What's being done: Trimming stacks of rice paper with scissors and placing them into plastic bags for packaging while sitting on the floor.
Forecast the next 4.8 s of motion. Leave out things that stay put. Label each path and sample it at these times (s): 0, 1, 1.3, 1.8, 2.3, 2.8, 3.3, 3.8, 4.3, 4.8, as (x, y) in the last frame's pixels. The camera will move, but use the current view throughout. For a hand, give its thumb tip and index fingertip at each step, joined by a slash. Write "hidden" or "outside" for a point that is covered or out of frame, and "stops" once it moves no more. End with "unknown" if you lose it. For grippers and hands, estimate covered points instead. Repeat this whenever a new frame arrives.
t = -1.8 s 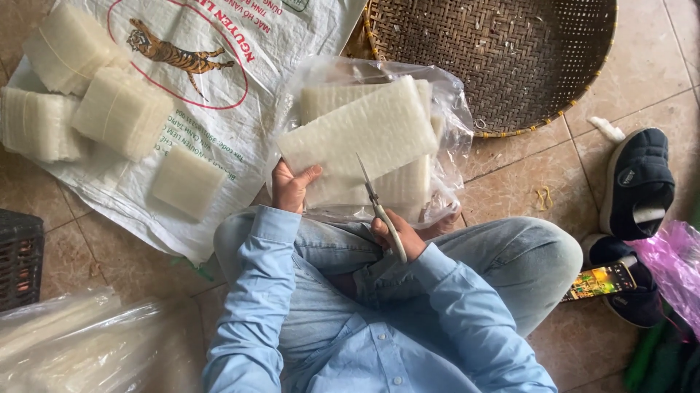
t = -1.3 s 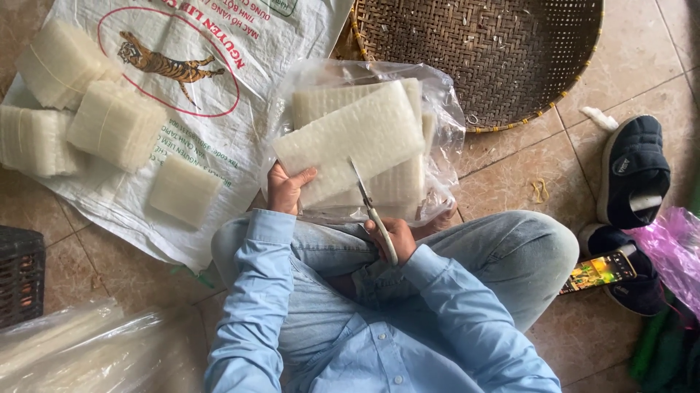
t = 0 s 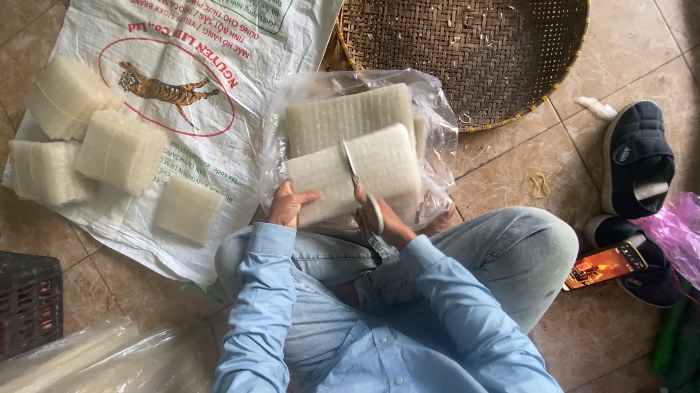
metal scissors: (359, 188) (394, 158) (392, 158) (398, 156) (418, 149) (422, 155) (417, 153) (410, 156) (413, 157) (419, 157)
rice paper stack: (352, 172) (368, 158) (368, 157) (376, 153) (201, 176) (193, 204) (189, 210) stops
rice paper stack: (350, 129) (350, 129) (350, 129) (350, 129) (350, 129) (350, 129) (353, 154) (352, 158) (359, 156) (362, 156)
left hand: (320, 192)/(308, 182) (375, 181)/(351, 172) (362, 170)/(329, 163) (370, 172)/(345, 155) (196, 187)/(160, 195) (176, 215)/(151, 235) (321, 167)/(294, 155) (316, 177)/(295, 163) (331, 175)/(306, 155) (322, 170)/(303, 160)
right hand: (357, 185)/(361, 222) (393, 179)/(405, 176) (393, 179)/(405, 176) (401, 177)/(408, 175) (406, 171)/(423, 173) (408, 168)/(423, 170) (408, 174)/(420, 176) (412, 174)/(417, 175) (417, 176)/(421, 176) (417, 180)/(429, 176)

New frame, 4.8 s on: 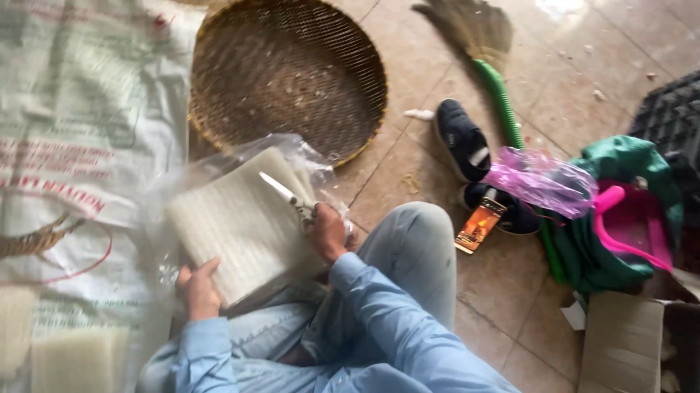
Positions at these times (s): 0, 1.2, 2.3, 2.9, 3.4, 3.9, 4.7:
metal scissors: (299, 205) (333, 274) (289, 273) (284, 271) (278, 263) (265, 250) (262, 237)
rice paper stack: (243, 227) (192, 214) (210, 209) (225, 217) (236, 224) (241, 228) (247, 230)
left hand: (216, 257)/(193, 256) (175, 261)/(160, 270) (201, 259)/(186, 253) (211, 262)/(197, 256) (220, 265)/(208, 259) (224, 265)/(212, 261) (227, 267)/(214, 261)
right hand: (307, 225)/(314, 217) (336, 290)/(337, 303) (287, 287)/(302, 302) (283, 279)/(299, 305) (277, 268)/(296, 300) (262, 250)/(279, 286) (254, 243)/(266, 270)

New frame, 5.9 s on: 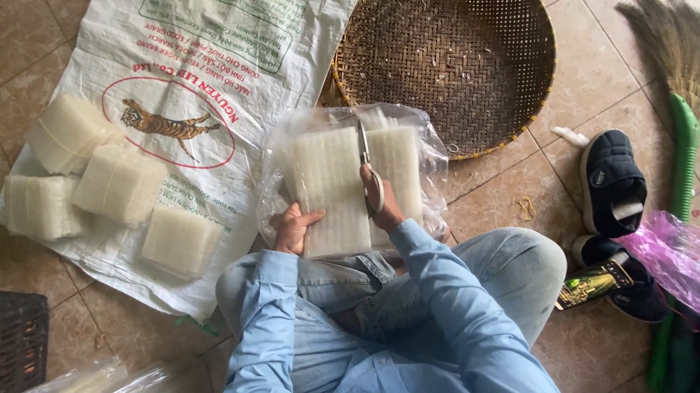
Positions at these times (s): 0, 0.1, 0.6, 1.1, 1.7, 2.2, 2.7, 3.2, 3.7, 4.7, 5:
metal scissors: (366, 163) (374, 165) (401, 217) (422, 211) (433, 180) (492, 173) (371, 233) (371, 236) (368, 238) (370, 234) (367, 221)
rice paper stack: (330, 191) (328, 188) (317, 207) (342, 235) (393, 245) (323, 194) (320, 177) (328, 183) (334, 186) (348, 201) (354, 207)
left hand: (325, 210)/(316, 203) (324, 209)/(314, 202) (323, 226)/(310, 220) (229, 244)/(269, 217) (331, 254)/(325, 244) (296, 221)/(275, 210) (294, 210)/(275, 202) (307, 214)/(287, 205) (308, 212)/(291, 203) (322, 219)/(306, 207) (324, 222)/(309, 211)
right hand: (364, 162)/(364, 195) (370, 169)/(365, 190) (379, 253)/(378, 210) (403, 257)/(398, 234) (424, 236)/(430, 233) (467, 201)/(467, 209) (366, 252)/(370, 254) (363, 251)/(370, 257) (365, 252)/(379, 273) (364, 248)/(375, 269) (367, 218)/(367, 251)

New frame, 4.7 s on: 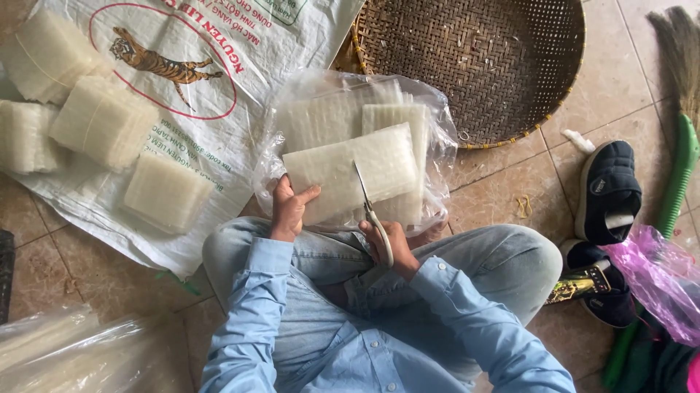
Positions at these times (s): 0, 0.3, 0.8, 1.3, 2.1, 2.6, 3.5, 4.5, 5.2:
metal scissors: (370, 210) (369, 196) (368, 196) (420, 171) (400, 162) (415, 159) (415, 166) (428, 159) (423, 164)
rice paper stack: (351, 174) (355, 181) (354, 188) (373, 179) (369, 170) (140, 187) (157, 190) stops
rice paper stack: (396, 153) (396, 153) (396, 153) (396, 153) (396, 153) (396, 153) (393, 164) (381, 170) (376, 179)
left hand: (322, 188)/(307, 174) (324, 192)/(309, 178) (322, 192)/(307, 179) (375, 188)/(349, 173) (361, 182)/(345, 180) (142, 193)/(123, 200) (374, 180)/(352, 169) (346, 196)/(335, 179) (339, 195)/(329, 182)
right hand: (362, 223)/(370, 245) (369, 194)/(364, 227) (363, 199)/(368, 233) (403, 182)/(417, 187) (402, 190)/(410, 189) (404, 184)/(420, 185) (410, 187)/(415, 186) (408, 168)/(410, 180) (398, 181)/(415, 182)

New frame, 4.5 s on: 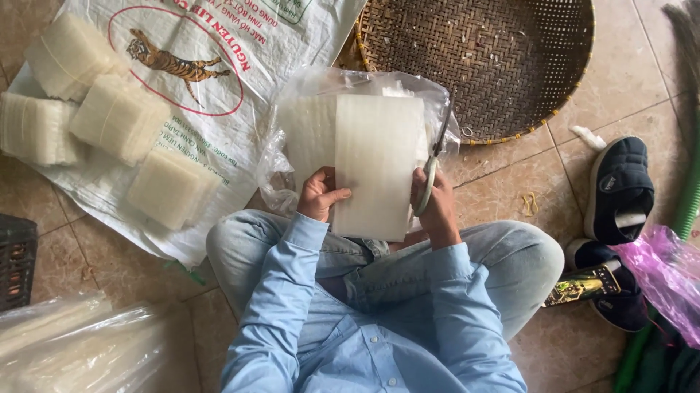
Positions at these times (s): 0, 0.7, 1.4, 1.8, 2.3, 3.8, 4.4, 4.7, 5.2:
metal scissors: (434, 156) (430, 162) (444, 141) (510, 144) (412, 178) (404, 151) (398, 176) (390, 183) (388, 207)
rice paper stack: (375, 166) (367, 175) (365, 174) (347, 168) (352, 163) (349, 156) (347, 171) (342, 174) (314, 131)
torn rice paper scrap: hidden hidden (420, 143) (464, 126) (420, 139) stops
left hand: (351, 193)/(340, 177) (346, 193)/(336, 180) (347, 191)/(334, 176) (335, 186)/(317, 173) (332, 182)/(325, 169) (346, 180)/(335, 168) (312, 173)/(317, 175) (333, 203)/(321, 205) (291, 173)/(273, 159)
right hand: (414, 165)/(416, 177) (405, 179)/(422, 180) (417, 163)/(434, 163) (463, 151)/(486, 153) (389, 206)/(401, 200) (375, 173)/(393, 164) (367, 198)/(382, 196) (354, 202)/(372, 205) (379, 220)/(379, 232)

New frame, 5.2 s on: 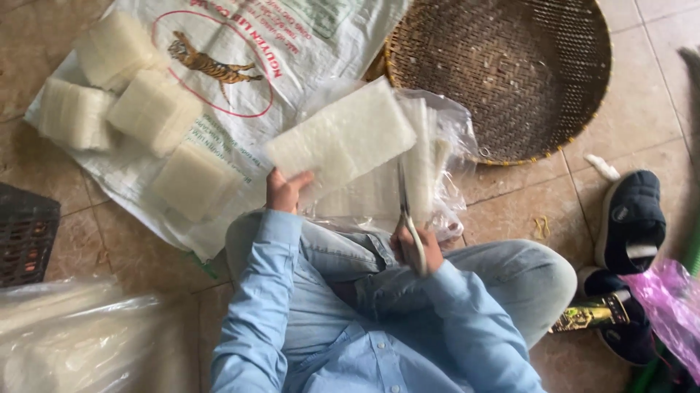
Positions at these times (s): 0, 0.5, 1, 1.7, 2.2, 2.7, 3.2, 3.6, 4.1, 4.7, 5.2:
metal scissors: (407, 216) (380, 215) (368, 207) (361, 194) (360, 194) (362, 192) (364, 184) (363, 181) (374, 172) (459, 162) (459, 162)
rice paper stack: (341, 136) (327, 123) (322, 140) (337, 150) (338, 151) (349, 162) (354, 169) (353, 165) (324, 166) (339, 164) (370, 169)
left hand: (315, 175)/(298, 160) (301, 157)/(283, 152) (301, 159)/(283, 155) (308, 170)/(297, 161) (309, 171)/(301, 162) (317, 178)/(310, 168) (326, 181)/(312, 169) (323, 178)/(313, 167) (319, 176)/(308, 166) (331, 176)/(324, 163) (361, 189)/(353, 170)
right hand: (397, 228)/(396, 240) (386, 217)/(369, 237) (372, 202)/(360, 231) (362, 196)/(353, 222) (360, 198)/(361, 233) (363, 193)/(358, 226) (362, 187)/(355, 216) (359, 184)/(360, 219) (368, 179)/(370, 212) (416, 169)/(431, 166) (392, 179)/(405, 176)

